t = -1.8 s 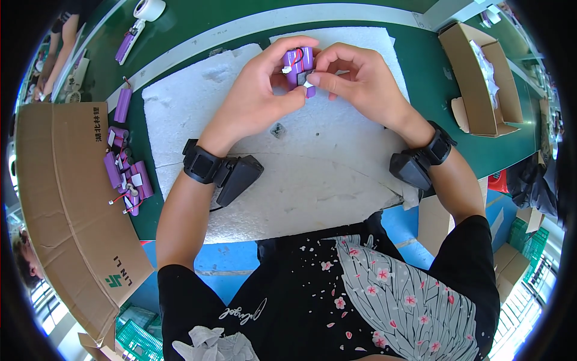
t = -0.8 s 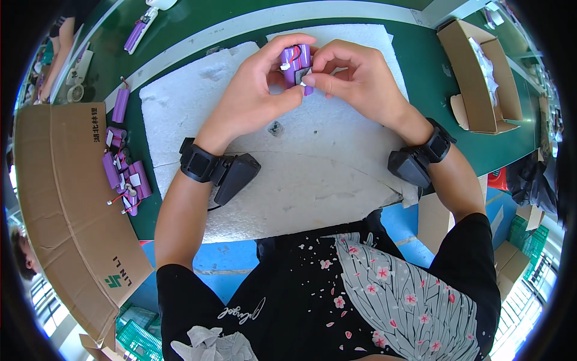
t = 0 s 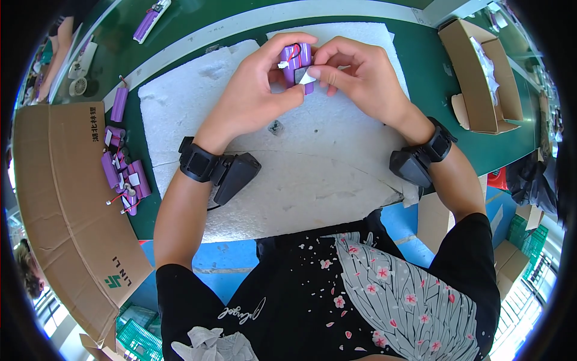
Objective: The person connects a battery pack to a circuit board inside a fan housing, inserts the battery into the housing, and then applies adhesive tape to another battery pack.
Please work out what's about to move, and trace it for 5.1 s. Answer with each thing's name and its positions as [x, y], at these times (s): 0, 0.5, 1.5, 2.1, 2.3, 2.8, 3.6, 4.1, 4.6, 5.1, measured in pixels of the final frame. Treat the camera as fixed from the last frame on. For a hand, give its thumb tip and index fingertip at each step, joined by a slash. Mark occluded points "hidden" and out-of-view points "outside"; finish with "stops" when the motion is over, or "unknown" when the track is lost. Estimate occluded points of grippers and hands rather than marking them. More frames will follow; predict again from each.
left hand: [300, 89]/[316, 44] [300, 86]/[306, 32] [301, 81]/[310, 34] [311, 85]/[316, 34] [310, 79]/[309, 30] [318, 80]/[323, 28] [323, 77]/[331, 27] [315, 90]/[318, 46] [313, 84]/[314, 35] [316, 85]/[329, 30]
right hand: [315, 73]/[316, 69] [317, 70]/[310, 49] [315, 72]/[312, 62] [321, 80]/[319, 73] [323, 79]/[322, 73] [317, 69]/[325, 62] [316, 69]/[321, 62] [320, 62]/[323, 58] [321, 65]/[324, 54] [318, 64]/[320, 53]

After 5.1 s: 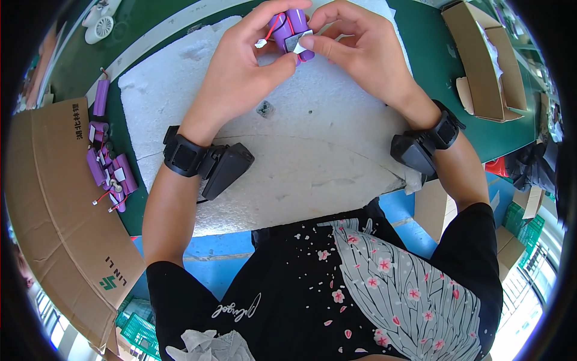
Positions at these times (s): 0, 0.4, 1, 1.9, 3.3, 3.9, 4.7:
purple battery pack with wires and adhesive pad: [293, 35] [295, 35] [287, 36] [292, 36] [290, 39] [281, 35] [278, 34]
left hand: [309, 60]/outside [293, 61]/[308, 3] [302, 57]/[319, 1] [296, 58]/[307, 3] [287, 56]/[298, 12] [286, 47]/[284, 9] [281, 46]/[274, 7]
right hand: [311, 39]/[313, 27] [308, 42]/[313, 25] [306, 51]/[314, 32] [314, 45]/[311, 9] [307, 52]/[311, 42] [302, 51]/[307, 44] [316, 31]/[318, 29]

